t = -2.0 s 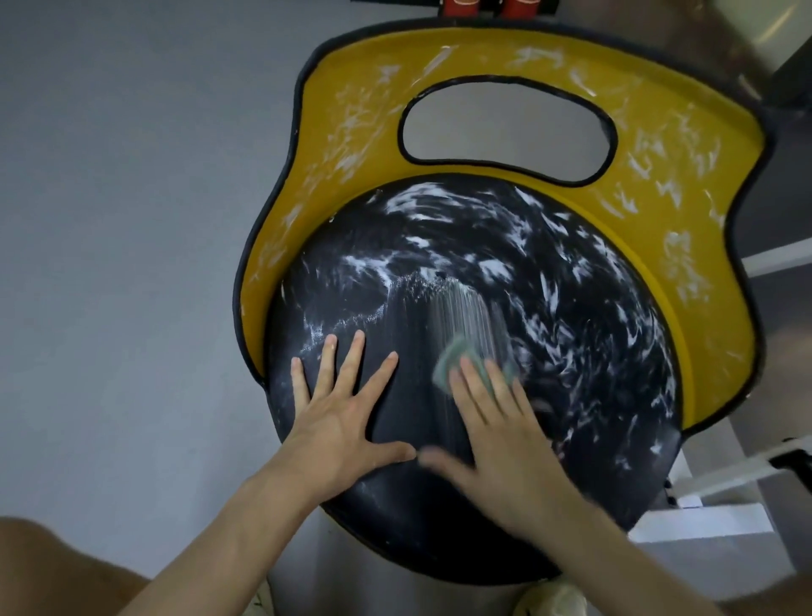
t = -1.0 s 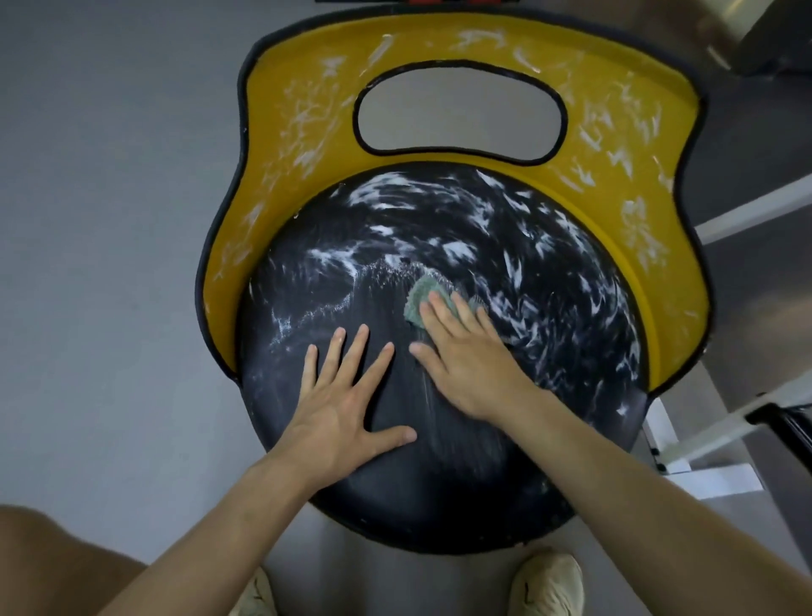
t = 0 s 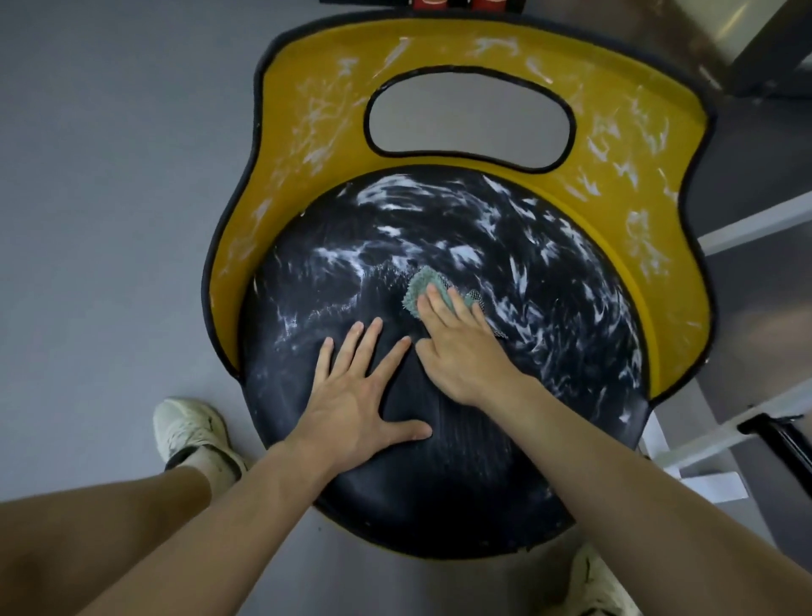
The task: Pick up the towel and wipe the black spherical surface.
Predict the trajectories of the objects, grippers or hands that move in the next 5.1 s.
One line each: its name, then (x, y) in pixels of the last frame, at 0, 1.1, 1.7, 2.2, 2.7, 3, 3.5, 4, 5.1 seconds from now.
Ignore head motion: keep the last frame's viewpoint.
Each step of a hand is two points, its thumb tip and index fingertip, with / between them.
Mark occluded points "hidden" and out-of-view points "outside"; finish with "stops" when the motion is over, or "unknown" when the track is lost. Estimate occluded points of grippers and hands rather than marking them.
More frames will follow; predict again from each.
small green cleaning cloth: (436, 297) (452, 408) (450, 386) (452, 412) (448, 418) (434, 327) (463, 415) (468, 351) (470, 292)
left hand: (432, 425)/(405, 327) (421, 438)/(404, 334) (426, 436)/(407, 333) (424, 433)/(403, 330) (420, 432)/(400, 330) (417, 431)/(397, 331) (421, 430)/(399, 328) (424, 427)/(404, 325) (429, 428)/(406, 325)
right hand: (419, 334)/(422, 290) (444, 478)/(442, 418) (431, 448)/(436, 392) (422, 478)/(439, 424) (410, 496)/(432, 438) (406, 371)/(424, 318) (425, 480)/(447, 426) (427, 409)/(454, 355) (432, 330)/(461, 283)

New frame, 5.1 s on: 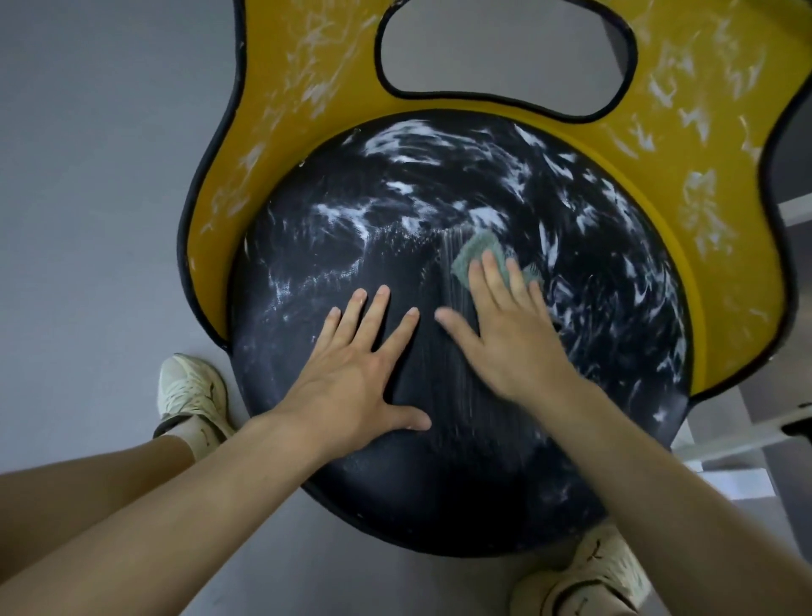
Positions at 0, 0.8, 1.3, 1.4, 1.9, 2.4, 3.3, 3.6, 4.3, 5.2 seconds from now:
small green cleaning cloth: (490, 264) (460, 215) (446, 335) (432, 260) (472, 375) (399, 196) (477, 209) (488, 360) (497, 352) (477, 380)
left hand: (434, 416)/(414, 299) (426, 415)/(405, 300) (412, 410)/(381, 297) (407, 412)/(376, 298) (411, 399)/(380, 287) (419, 398)/(386, 284) (423, 399)/(391, 283) (428, 398)/(392, 282) (437, 396)/(405, 280) (439, 395)/(416, 286)
right hand: (444, 306)/(481, 253) (418, 250)/(450, 209) (402, 389)/(432, 323) (394, 302)/(426, 251) (443, 440)/(456, 383) (384, 228)/(389, 192) (424, 250)/(465, 205) (437, 436)/(475, 353) (470, 408)/(482, 350) (446, 443)/(465, 382)

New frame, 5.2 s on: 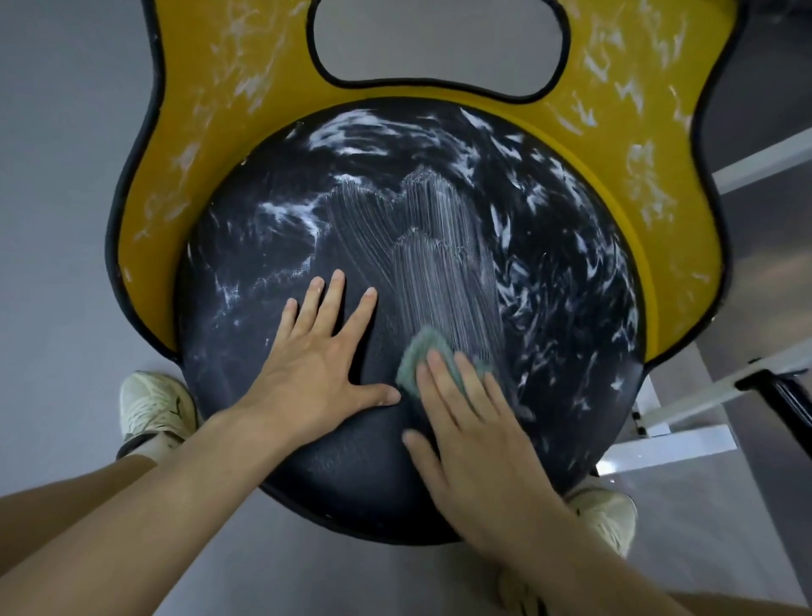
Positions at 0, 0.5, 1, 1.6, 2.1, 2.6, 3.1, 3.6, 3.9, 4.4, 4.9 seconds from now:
small green cleaning cloth: (436, 367) (466, 377) (452, 268) (463, 204) (496, 332) (502, 313) (459, 216) (457, 316) (447, 231) (461, 255) (477, 346)
left hand: (400, 386)/(369, 278) (402, 388)/(372, 280) (415, 400)/(392, 289) (439, 392)/(411, 281) (454, 391)/(433, 283) (457, 395)/(443, 277) (437, 390)/(414, 278) (440, 369)/(412, 262) stops
right hand: (409, 433)/(426, 370) (410, 451)/(448, 382) (406, 331)/(439, 268) (421, 243)/(452, 201) (453, 385)/(482, 313) (457, 380)/(482, 312) (415, 262)/(445, 212) (417, 372)/(443, 311) (405, 275)/(435, 229) (422, 301)/(450, 247) (430, 414)/(459, 349)

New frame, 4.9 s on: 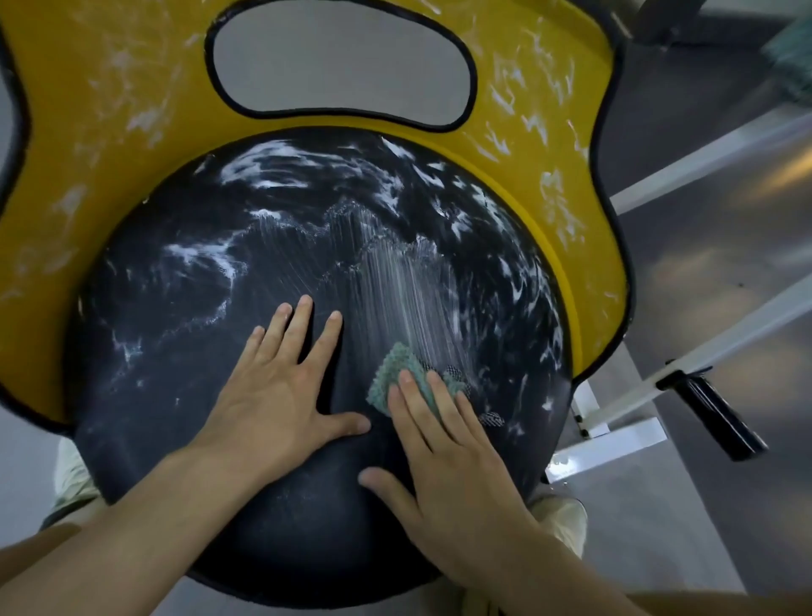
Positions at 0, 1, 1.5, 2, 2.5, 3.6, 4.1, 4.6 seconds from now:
small green cleaning cloth: (409, 384) (339, 212) (388, 365) (381, 245) (360, 239) (432, 344) (459, 226) (447, 341)
left hand: (375, 414)/(332, 299) (353, 402)/(304, 298) (351, 404)/(302, 298) (355, 403)/(308, 294) (355, 403)/(306, 296) (381, 403)/(349, 290) (405, 426)/(383, 310) (406, 423)/(382, 308)
right hand: (363, 464)/(393, 387) (294, 248)/(330, 206) (350, 439)/(378, 364) (335, 289)/(370, 241) (333, 271)/(354, 226) (385, 411)/(417, 350) (411, 267)/(446, 222) (394, 410)/(436, 329)

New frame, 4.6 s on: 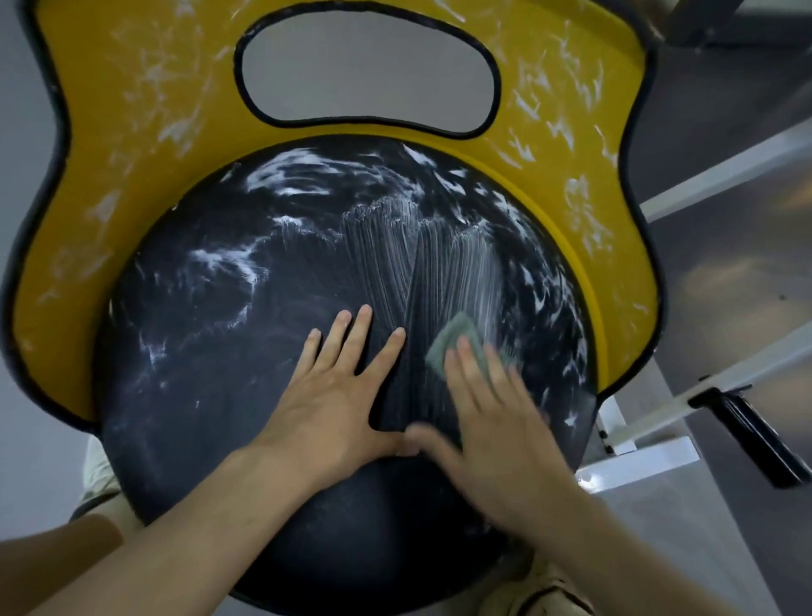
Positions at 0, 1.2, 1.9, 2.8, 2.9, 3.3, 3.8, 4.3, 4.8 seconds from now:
small green cleaning cloth: (466, 352) (487, 259) (510, 275) (452, 444) (459, 427) (497, 310) (450, 252) (435, 358) (434, 399)
left hand: (422, 435)/(400, 316) (424, 436)/(401, 314) (423, 437)/(401, 314) (412, 443)/(392, 320) (412, 442)/(392, 320) (413, 441)/(394, 319) (399, 447)/(378, 327) (396, 446)/(374, 326) (396, 442)/(371, 320)
right hand: (410, 421)/(455, 339) (430, 304)/(476, 253) (454, 317)/(496, 268) (395, 546)/(431, 466) (411, 512)/(443, 431) (437, 365)/(483, 306) (393, 291)/(440, 246) (387, 425)/(424, 353) (388, 480)/(422, 405)

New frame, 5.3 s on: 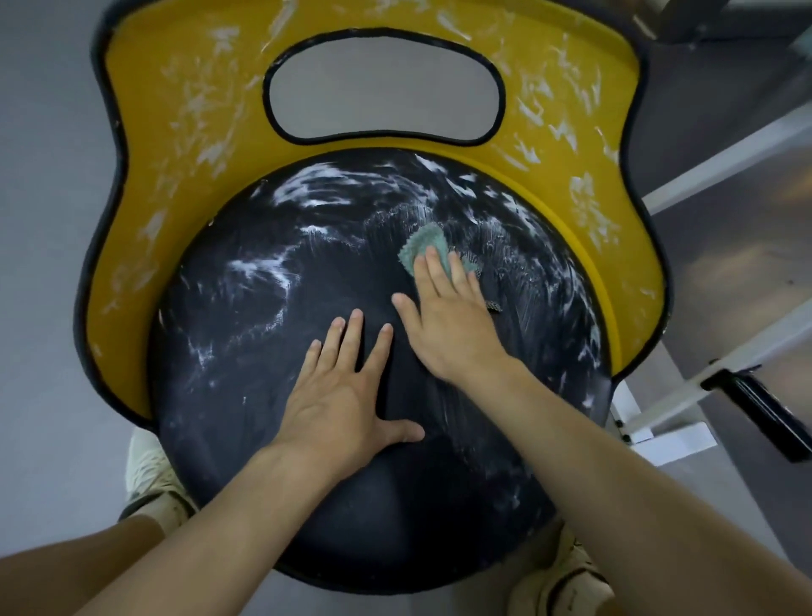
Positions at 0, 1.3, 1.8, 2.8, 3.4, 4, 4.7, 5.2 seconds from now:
small green cleaning cloth: (434, 257) (467, 266) (496, 416) (478, 294) (536, 318) (554, 387) (563, 416) (523, 452)
left hand: (426, 420)/(386, 312) (433, 432)/(406, 324) (440, 429)/(408, 316) (445, 439)/(422, 329) (446, 435)/(421, 324) (454, 470)/(447, 357) (440, 492)/(434, 378) (344, 502)/(343, 403)
right hand: (400, 293)/(422, 254) (428, 303)/(457, 258) (449, 476)/(472, 407) (437, 334)/(460, 290) (480, 357)/(519, 306) (489, 439)/(529, 368) (507, 486)/(538, 409) (436, 522)/(420, 472)

